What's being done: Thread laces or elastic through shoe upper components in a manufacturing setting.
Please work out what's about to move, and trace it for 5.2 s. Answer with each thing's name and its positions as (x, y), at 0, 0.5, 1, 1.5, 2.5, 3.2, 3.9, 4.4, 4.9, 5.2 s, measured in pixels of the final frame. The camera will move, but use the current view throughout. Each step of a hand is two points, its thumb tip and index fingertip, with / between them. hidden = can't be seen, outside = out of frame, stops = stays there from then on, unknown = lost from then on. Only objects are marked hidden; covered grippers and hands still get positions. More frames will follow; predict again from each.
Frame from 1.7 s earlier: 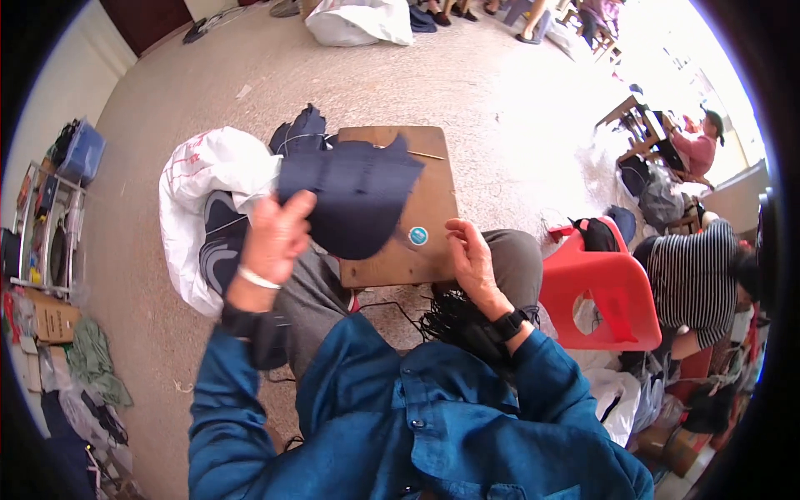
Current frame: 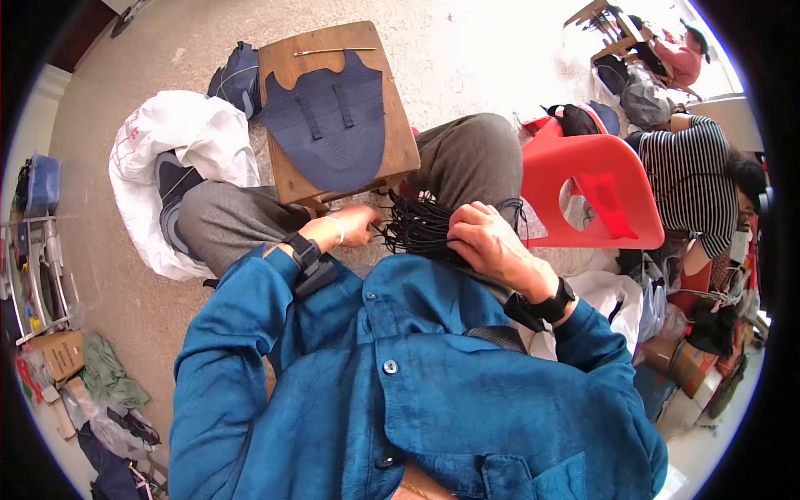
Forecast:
black shoelace: (390, 230) (432, 218) (432, 207) (454, 221) (467, 176) (465, 202) (358, 178) (385, 228) (409, 235) (413, 220)
left hand: (365, 233)/(375, 221) (386, 200)/(386, 211) (334, 162)/(340, 179) (468, 230)/(474, 237) (463, 211)/(463, 221) (455, 150)/(460, 180) (278, 82)/(301, 110) (374, 197)/(370, 179) (373, 242)/(376, 253) (370, 239)/(373, 250)
right hand: (455, 247)/(457, 240) (467, 247)/(461, 251) (532, 222)/(515, 225) (478, 180)/(449, 185) (482, 175)/(468, 175) (482, 229)/(488, 186) (384, 222)/(376, 226) (403, 239)/(396, 232) (458, 218)/(450, 211) (475, 198)/(469, 195)

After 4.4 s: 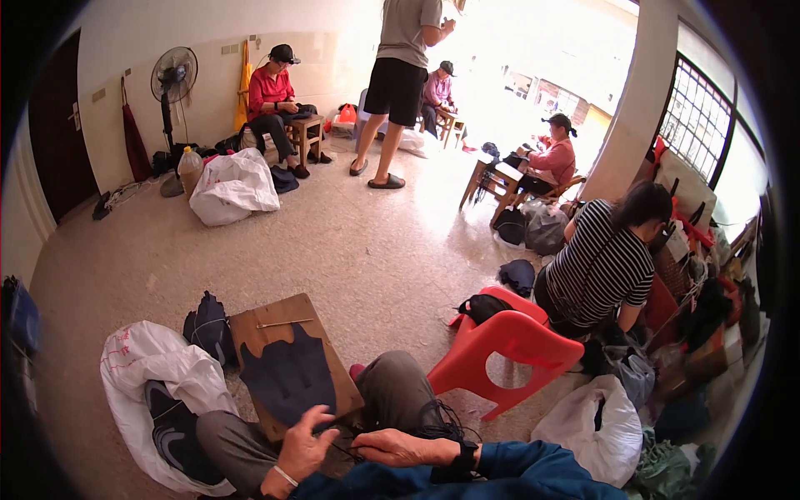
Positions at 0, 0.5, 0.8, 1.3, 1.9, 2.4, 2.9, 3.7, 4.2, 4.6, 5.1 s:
black shoelace: (346, 447) (364, 448) (364, 439) (360, 435) (350, 433) (369, 449) (340, 424) (335, 446) stops
left hand: (333, 430)/(328, 418) (341, 457)/(345, 464) (338, 456)/(343, 462) (297, 460)/(299, 468) (341, 433)/(344, 441) (347, 462)/(352, 470) (314, 414)/(329, 425) (310, 421)/(311, 405) (305, 417)/(309, 404) (317, 421)/(322, 418) (321, 432)/(324, 427)
right hand: (360, 452)/(355, 448) (394, 428)/(387, 426) (401, 413)/(396, 413) (429, 395)/(425, 394) (361, 432)/(354, 427) (402, 424)/(392, 417) (372, 417)/(363, 408) (335, 426)/(332, 424) (327, 425)/(330, 428) (337, 420)/(334, 424) (341, 429)/(339, 428)

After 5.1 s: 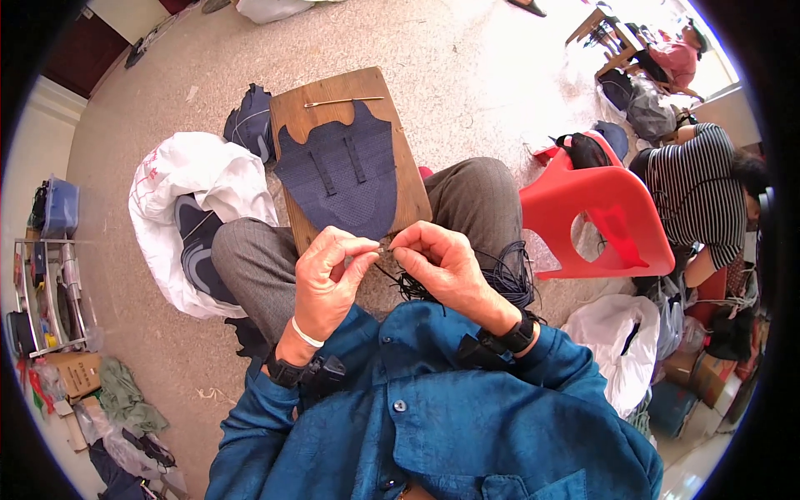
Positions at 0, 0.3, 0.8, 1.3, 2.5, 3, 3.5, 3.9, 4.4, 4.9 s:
black shoelace: (386, 271) (387, 273) (388, 275) (385, 271) (394, 278) (391, 277) (393, 278) (390, 269) (434, 279) (454, 272)
short metal lacing needle: (381, 250) (383, 253) (381, 256) (379, 261) (387, 266) (385, 267) (387, 269) (406, 237) (437, 183) (604, 203)
left hand: (368, 254)/(374, 247) (374, 258)/(378, 250) (371, 258)/(374, 255) (374, 264)/(372, 259) (380, 270)/(380, 263) (377, 270)/(377, 264) (381, 271)/(382, 265) (382, 273)/(381, 267) (393, 265)/(413, 275) (309, 268)/(325, 267)
right hand: (397, 254)/(394, 252) (396, 254)/(395, 256) (393, 256)/(389, 254) (391, 261)/(387, 261) (400, 268)/(400, 264) (404, 270)/(405, 265) (402, 269)/(404, 267) (398, 273)/(397, 270) (439, 203)/(423, 208) (598, 213)/(589, 203)

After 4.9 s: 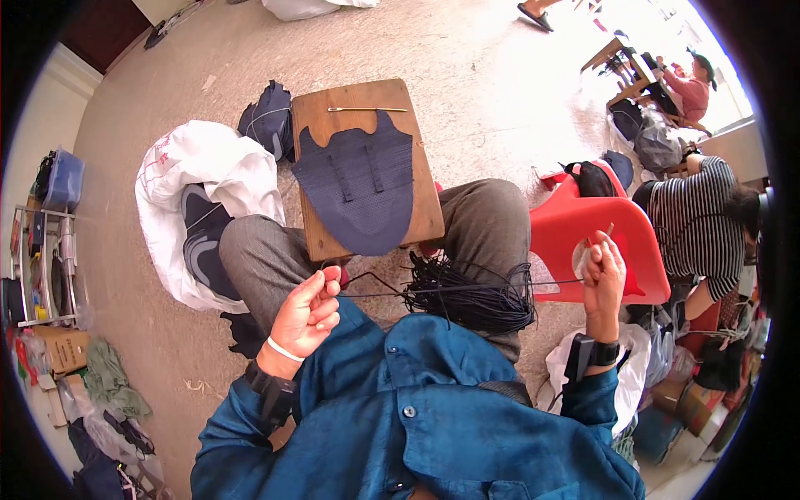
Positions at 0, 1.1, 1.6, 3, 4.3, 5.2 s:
black shoelace: (462, 287) (389, 278) (392, 281) stops
short metal lacing needle: (609, 232) (418, 221) (400, 227) stops
left hand: (320, 271)/(336, 271) (360, 236)/(371, 211) (379, 236)/(380, 198) (362, 242)/(368, 242) (368, 248)/(374, 242) (368, 249)/(371, 243)
right hand: (602, 242)/(594, 232) (409, 252)/(407, 248) (385, 255)/(380, 252) (392, 257)/(389, 263) stops

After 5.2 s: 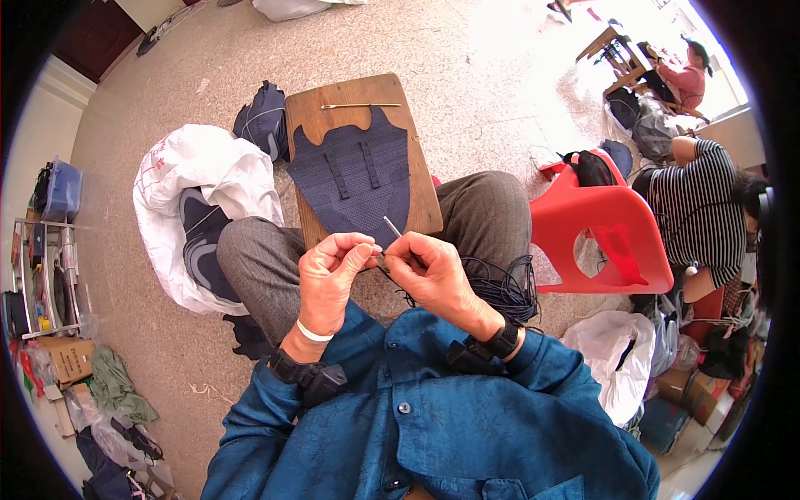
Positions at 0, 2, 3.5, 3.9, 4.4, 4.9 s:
black shoelace: (394, 280) (390, 281) (390, 291) (380, 293) (381, 282) (380, 283)

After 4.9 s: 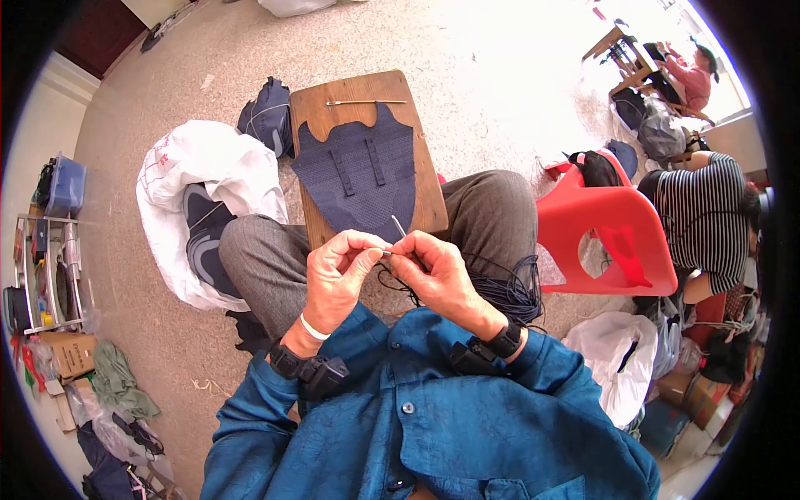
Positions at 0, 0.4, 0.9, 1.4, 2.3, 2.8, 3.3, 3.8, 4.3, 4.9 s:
black shoelace: (385, 281) (388, 280) (389, 281) (380, 267) (383, 223) (386, 242) (359, 258) (358, 258) (362, 264) (371, 261)
short metal lacing needle: (399, 226) (400, 228) (397, 230) hidden hidden (407, 153) (357, 181) (355, 189) (356, 183) (375, 163)
short metal lacing needle: (385, 254) (386, 255) (384, 256) hidden hidden (341, 191) (342, 194) (342, 198) (342, 195) (355, 188)
left hand: (378, 248)/(382, 245) (378, 248)/(382, 246) (375, 249)/(379, 248) (292, 193)/(304, 192) (272, 177)/(279, 174) (329, 193)/(330, 191) (331, 195)/(331, 195) (338, 198)/(335, 197) (332, 204)/(327, 201) (342, 195)/(340, 193)
right hand: (394, 259)/(394, 257) (395, 258)/(396, 259) (395, 263)/(394, 262) (444, 191)/(423, 185) (512, 152)/(498, 158) (424, 159)/(418, 155) (367, 184)/(364, 182) (368, 189)/(364, 185) (369, 186)/(367, 185) (386, 170)/(385, 169)

